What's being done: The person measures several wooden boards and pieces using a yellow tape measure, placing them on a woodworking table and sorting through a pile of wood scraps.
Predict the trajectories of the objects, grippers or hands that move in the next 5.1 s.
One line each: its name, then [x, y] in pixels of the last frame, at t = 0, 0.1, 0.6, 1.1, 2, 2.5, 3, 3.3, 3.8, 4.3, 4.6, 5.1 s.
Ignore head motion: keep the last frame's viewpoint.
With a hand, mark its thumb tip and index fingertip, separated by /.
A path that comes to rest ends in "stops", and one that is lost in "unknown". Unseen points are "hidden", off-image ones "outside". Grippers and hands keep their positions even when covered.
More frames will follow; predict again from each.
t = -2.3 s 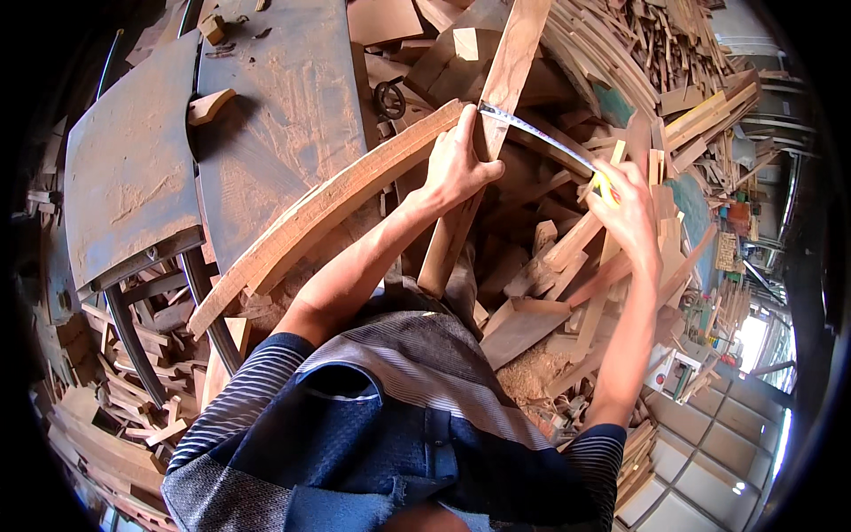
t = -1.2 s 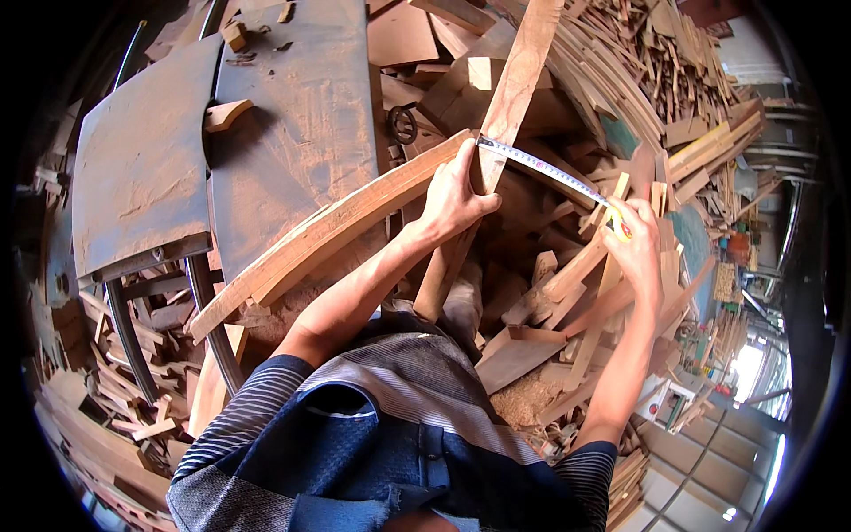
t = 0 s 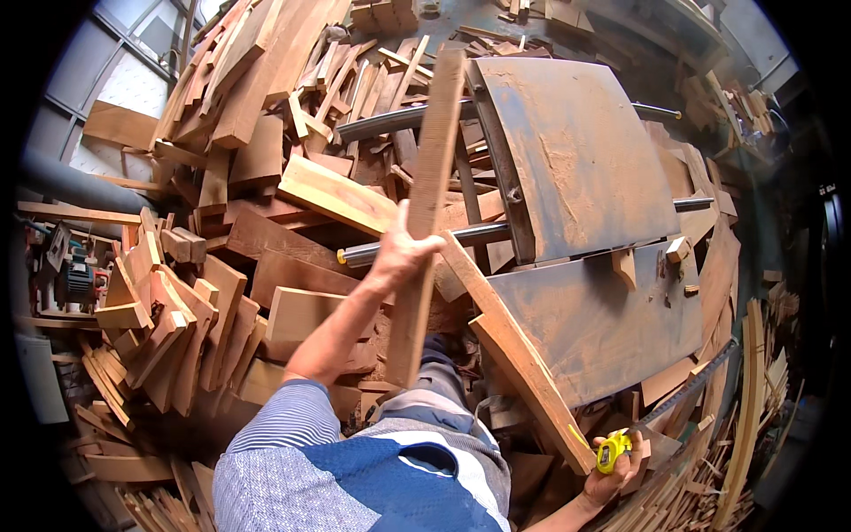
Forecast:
yellow tape measure: [613, 451] [610, 449] [578, 497] [473, 522] [437, 478] [442, 487] [433, 481] [435, 519] hidden hidden hidden [416, 455]
narrow brown wooden board: [425, 219] [400, 196] hidden hidden hidden hidden hidden hidden hidden hidden hidden hidden
left hand: [445, 237]/[427, 200] [413, 193]/[398, 165] [519, 223]/[518, 214] [517, 462]/[523, 459] [488, 415]/[494, 413] [487, 416]/[494, 413] [490, 417]/[493, 413] [487, 418]/[493, 415] [484, 411]/[493, 408] [484, 409]/[494, 406] stops
right hand: [624, 455]/[636, 428] [621, 453]/[631, 427] [587, 509]/[601, 480] [480, 531]/[494, 522] [448, 469]/[443, 478] [453, 480]/[448, 487] [455, 487]/[447, 483] [451, 526]/[450, 524] outside outside outside [430, 464]/[426, 457]

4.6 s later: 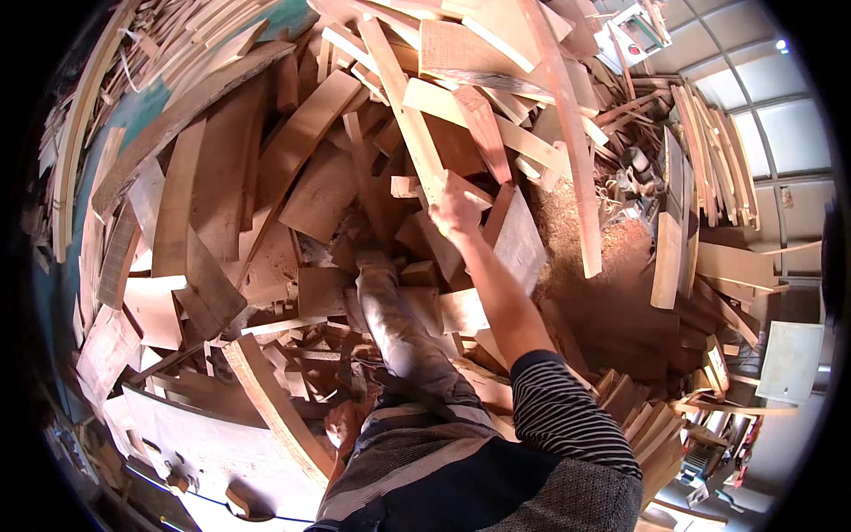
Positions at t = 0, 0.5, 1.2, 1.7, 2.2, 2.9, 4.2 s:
yellow tape measure: hidden [444, 340] [450, 348] [417, 187] [426, 117] [257, 143] [436, 418]
wide pale wooden board with a knot: [503, 132] [503, 132] [503, 132] [503, 132] [479, 119] [347, 94] [193, 362]
left hand: [359, 409]/[348, 407] [359, 403]/[349, 400] [355, 400]/[349, 396] [358, 404]/[352, 400] [358, 408]/[352, 404] [358, 404]/[352, 401] [207, 404]/[200, 367]
right hand: [435, 202]/[453, 179] [432, 321]/[434, 328] [439, 332]/[440, 338] [422, 155]/[414, 163] [434, 95]/[426, 95] [267, 99]/[264, 110] [411, 417]/[409, 395]

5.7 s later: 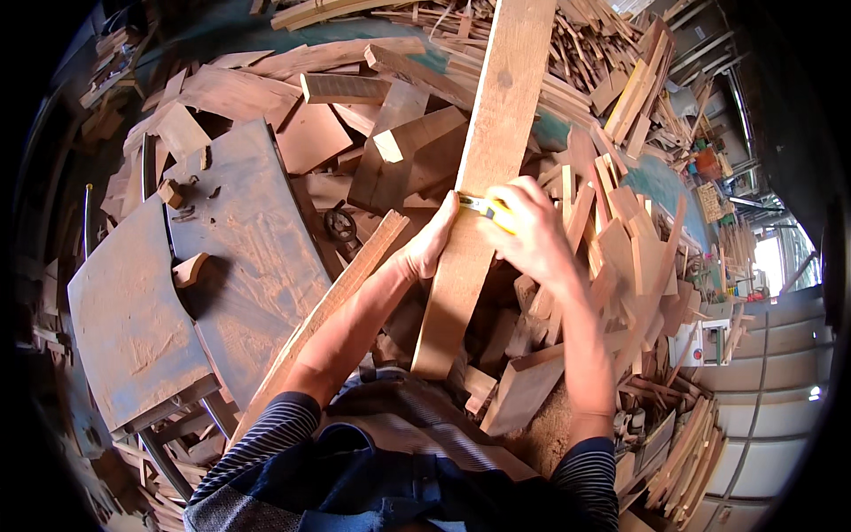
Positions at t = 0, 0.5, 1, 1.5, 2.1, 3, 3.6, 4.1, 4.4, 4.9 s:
yellow tape measure: [500, 214] [632, 267] [632, 286] [563, 168] [530, 311] [570, 341] [528, 361] [519, 366] [468, 372] [451, 355]
wide pale wooden board with a knot: [484, 186] [484, 202] [495, 169] [491, 175] [423, 182] [406, 210] [394, 194] [418, 192] [355, 261] [285, 316]
left hand: [450, 188]/[492, 205] [443, 185]/[501, 210] [445, 182]/[500, 206] [452, 205]/[495, 222] [375, 169]/[430, 166] [323, 142]/[369, 128] [363, 173]/[396, 171] [435, 226]/[417, 204] [379, 279]/[361, 252] [301, 335]/[281, 325]
right hand: [487, 224]/[496, 198] [624, 275]/[627, 243] [626, 293]/[633, 268] [565, 124]/[558, 138] [529, 302]/[524, 282] [560, 353]/[562, 326] [542, 358]/[531, 330] [529, 349]/[520, 346] [467, 359]/[468, 357] [443, 357]/[453, 350]

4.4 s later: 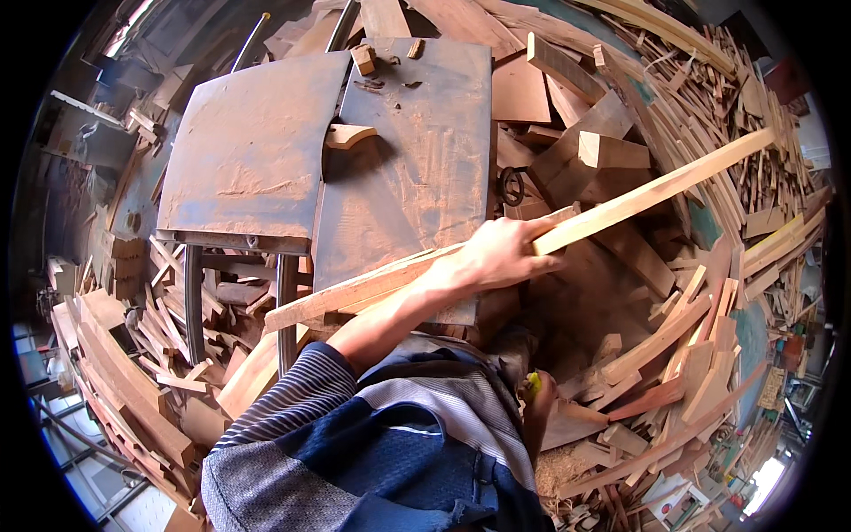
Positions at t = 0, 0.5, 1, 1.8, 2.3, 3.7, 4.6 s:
yellow tape measure: [531, 386] [527, 361] hidden hidden [521, 369] hidden hidden
wide pale wooden board with a knot: [558, 235] [435, 233] [424, 247] [415, 253] [452, 247] [475, 230] [475, 230]
left hand: [565, 266]/[555, 229] [433, 258]/[420, 237] [415, 271]/[404, 242] [441, 279]/[433, 247] [441, 276]/[436, 249] [463, 268]/[467, 231] [459, 271]/[465, 231]
right hand: [538, 375]/[539, 373] [520, 359]/[530, 358] [519, 360]/[528, 357] [519, 363]/[528, 360] [512, 363]/[523, 362] [511, 347]/[516, 349] [510, 345]/[517, 348]

